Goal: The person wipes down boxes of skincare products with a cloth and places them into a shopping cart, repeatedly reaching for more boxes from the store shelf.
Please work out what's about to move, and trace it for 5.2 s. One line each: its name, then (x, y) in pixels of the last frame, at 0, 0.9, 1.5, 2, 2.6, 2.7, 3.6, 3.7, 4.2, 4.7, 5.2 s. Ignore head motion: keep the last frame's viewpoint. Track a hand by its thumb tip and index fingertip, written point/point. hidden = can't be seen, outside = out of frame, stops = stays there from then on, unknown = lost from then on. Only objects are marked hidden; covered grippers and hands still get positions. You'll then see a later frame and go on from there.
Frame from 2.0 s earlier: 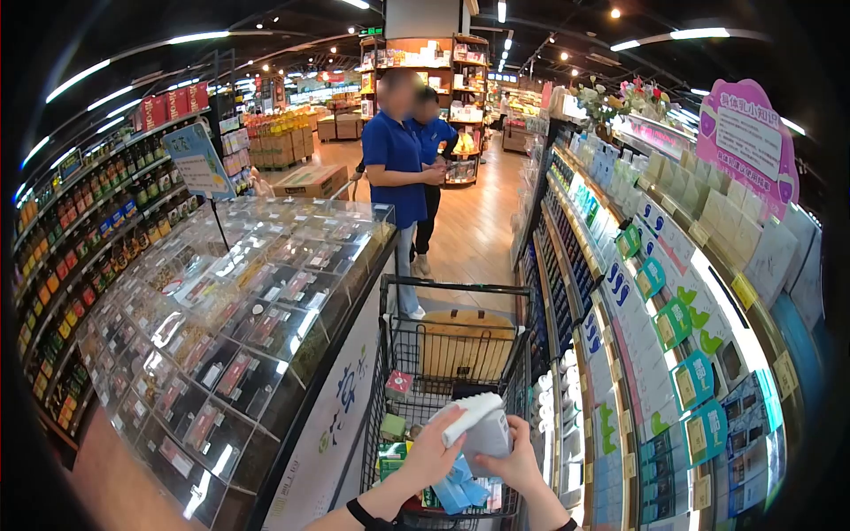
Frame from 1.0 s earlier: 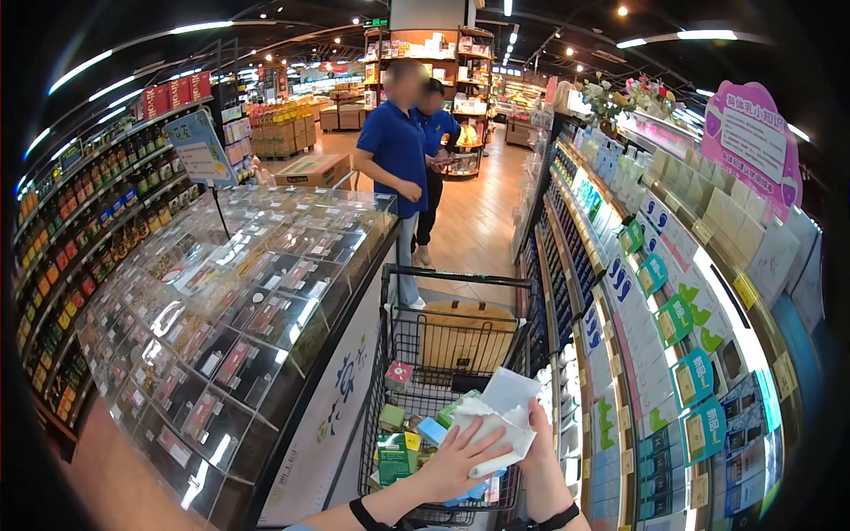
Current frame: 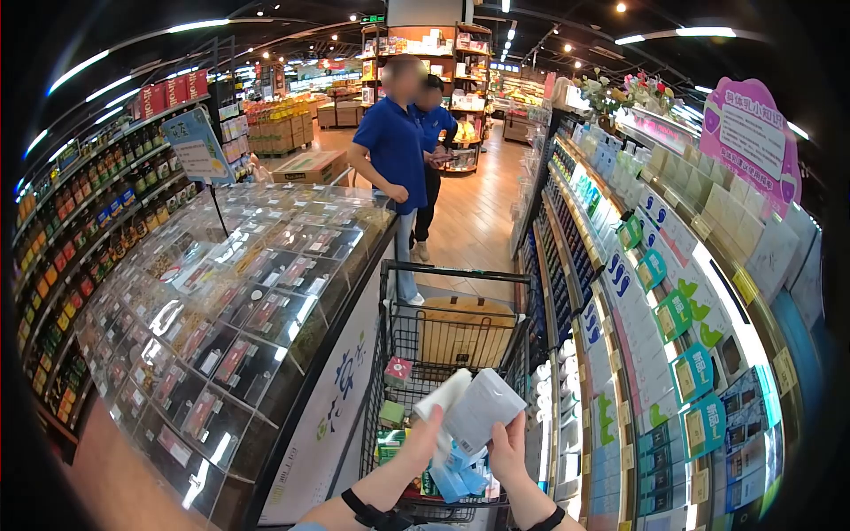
white cleaning cloth: (442, 404) (450, 407) (471, 427) (428, 433) (445, 400) (446, 402) (437, 424) (440, 424) (565, 440) (631, 499) (636, 490)
flat pale grey-white box: (482, 412) (480, 427) (493, 430) (454, 437) (474, 410) (478, 405) (427, 442) (430, 435) hidden hidden hidden
left hand: (438, 407)/(449, 404) (457, 428)/(459, 413) (462, 447)/(473, 423) (431, 433)/(434, 430) (446, 428)/(452, 403) (448, 437)/(458, 412) (436, 419)/(438, 430) (440, 410)/(444, 422) (561, 417)/(565, 422) (639, 476)/(635, 480) (638, 468)/(636, 470)
right hand: (494, 423)/(505, 399) (478, 424)/(490, 412) (498, 416)/(509, 415) (463, 437)/(475, 424) (467, 402)/(457, 394) (477, 399)/(458, 392) (431, 436)/(450, 431) (450, 432)/(467, 424) (663, 515)/(682, 504) unknown

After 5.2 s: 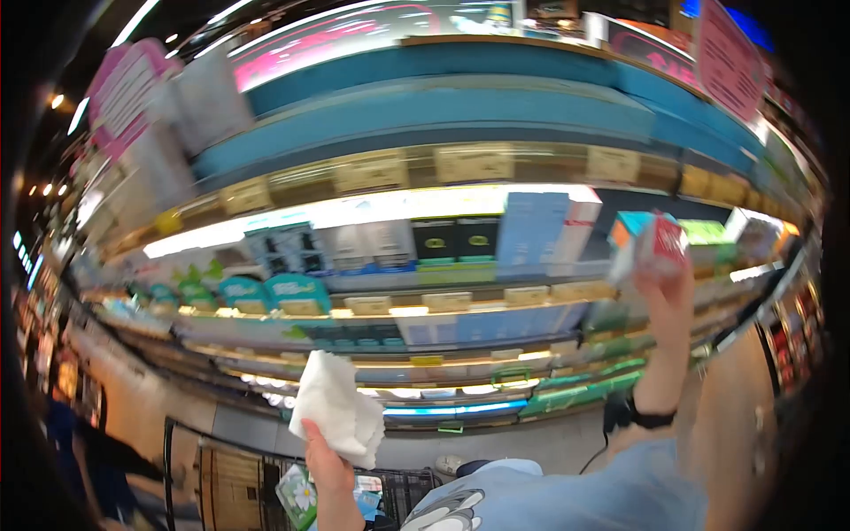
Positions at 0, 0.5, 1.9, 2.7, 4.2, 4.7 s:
white cleaning cloth: (337, 409) (292, 461) outside outside outside (273, 529)
red and white skincare box: (651, 252) (337, 444) (265, 514) (239, 509) (272, 515) (260, 490)
left hand: (300, 422)/(317, 403) (324, 491)/(278, 460) outside outside/(256, 527) outside outside
right hand: (636, 278)/(653, 239) (321, 473)/(300, 444) (265, 529)/(246, 511) (247, 528)/(220, 503) (260, 522)/(254, 510) (245, 481)/(245, 490)

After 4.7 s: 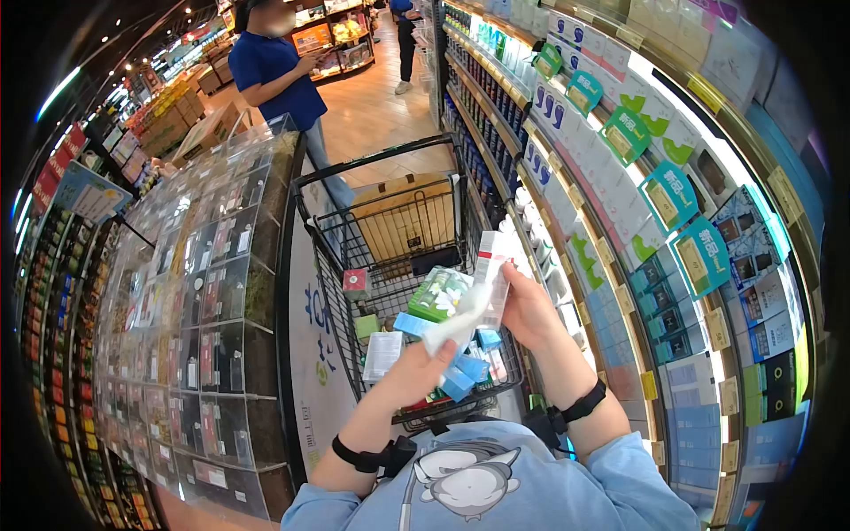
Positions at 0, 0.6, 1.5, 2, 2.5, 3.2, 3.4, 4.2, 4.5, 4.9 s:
white cleaning cloth: (466, 316) (479, 306) (411, 306) (467, 306) (404, 356) (407, 348) (476, 353) (647, 415) (646, 381) (669, 438)
red and white skincare box: (493, 279) (490, 272) (481, 291) (484, 274) (434, 317) (479, 324) hidden hidden hidden hidden
red and white skincare box: hidden hidden hidden hidden hidden hidden hidden hidden (734, 496) (660, 443)
left hand: (452, 337)/(455, 322) (475, 351)/(480, 313) (381, 298)/(417, 291) (467, 350)/(473, 310) (376, 329)/(406, 323) (380, 331)/(404, 329) (453, 325)/(482, 330) (645, 391)/(653, 388) (633, 394)/(632, 363) (646, 485)/(662, 424)
right hand: (509, 265)/(489, 264) (511, 258)/(477, 261) (460, 292)/(479, 262) (514, 251)/(464, 262) (411, 331)/(419, 291) (480, 338)/(497, 319) (584, 372)/(603, 357) unknown

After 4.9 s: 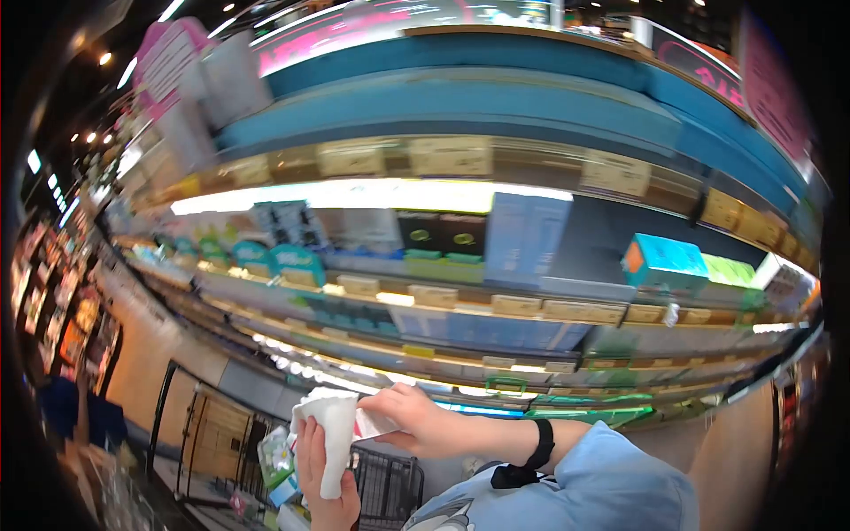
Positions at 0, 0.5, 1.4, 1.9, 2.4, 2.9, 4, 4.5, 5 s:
white cleaning cloth: (329, 431) (224, 479) outside (194, 513) (236, 506) (224, 514) (229, 505) (199, 512) (201, 507)
red and white skincare box: (373, 421) (267, 472) (205, 488) (222, 513) (196, 439) (203, 480) (201, 457) (218, 492) (214, 495)
left hand: (354, 474)/(316, 428) (238, 497)/(236, 482) outside/(220, 529) (207, 525)/(204, 514) (220, 514)/(233, 499) (206, 524)/(213, 503) (220, 518)/(235, 504) (192, 529)/(195, 504) (194, 517)/(199, 493)
right hand: (383, 440)/(362, 406) (276, 484)/(267, 458) (196, 481)/(204, 492) (213, 511)/(217, 510) (192, 441)/(191, 432) (216, 493)/(194, 469) (201, 461)/(193, 449) (237, 500)/(210, 483) (214, 495)/(205, 481)

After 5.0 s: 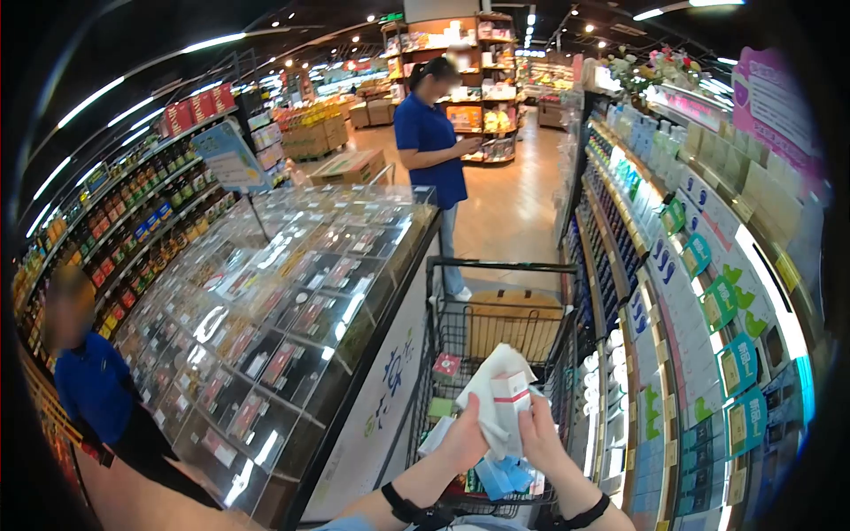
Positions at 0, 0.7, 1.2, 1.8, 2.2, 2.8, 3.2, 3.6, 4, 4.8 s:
white cleaning cloth: (489, 396) (517, 445) (491, 420) (486, 400) (494, 448) (431, 426) (548, 433) (678, 513) (694, 530) (665, 480)
red and white skincare box: (511, 410) (549, 393) (538, 401) (514, 407) (513, 404) (491, 433) hidden hidden hidden hidden
left hand: (473, 392)/(503, 387) (497, 414)/(523, 418) (466, 406)/(495, 408) (476, 404)/(496, 398) (466, 416)/(497, 419) (407, 412)/(433, 409) (532, 408)/(557, 411) (689, 488)/(686, 497) (709, 506)/(703, 512) (647, 498)/(668, 469)
right hand: (515, 415)/(524, 394) (538, 410)/(551, 382) (529, 421)/(541, 389) (509, 425)/(521, 401) (506, 425)/(518, 396) (494, 437)/(519, 418) (607, 459)/(619, 445) unknown

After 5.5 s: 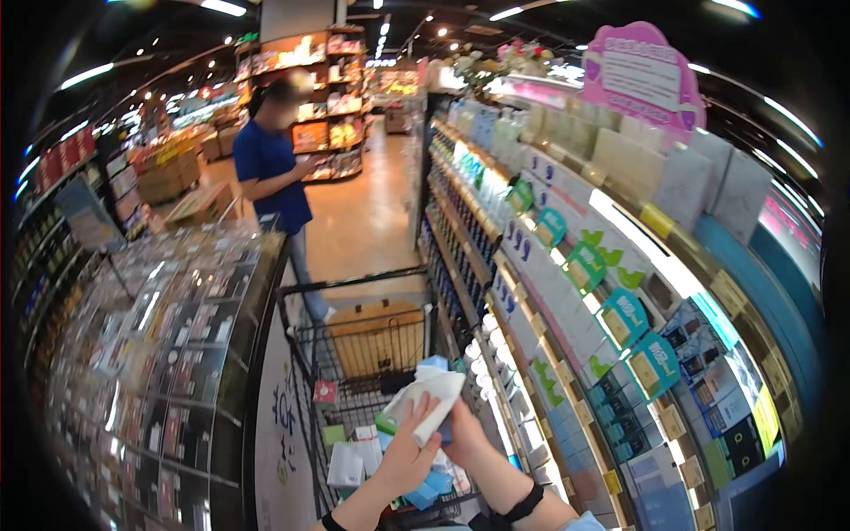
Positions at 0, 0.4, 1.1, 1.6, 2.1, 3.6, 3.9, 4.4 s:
white cleaning cloth: (429, 401) (409, 443) (364, 400) (414, 439) (385, 409) (396, 467) (381, 460) (388, 444)
tall light blue skincare box: (436, 392) (449, 376) (416, 423) (447, 402) (409, 430) (414, 410) (412, 415) (410, 429)
left hand: (437, 436)/(437, 405) (403, 448)/(411, 439) (345, 407)/(368, 397) (409, 457)/(412, 453) (383, 429)/(395, 421) (360, 439)/(393, 433) (349, 437)/(380, 433) (389, 464)/(396, 471)
right hand: (456, 388)/(429, 388) (459, 373)/(442, 372) (423, 424)/(416, 406) (454, 391)/(441, 391) (405, 427)/(404, 421) (417, 423)/(424, 392) (410, 432)/(413, 403) (409, 424)/(404, 422)

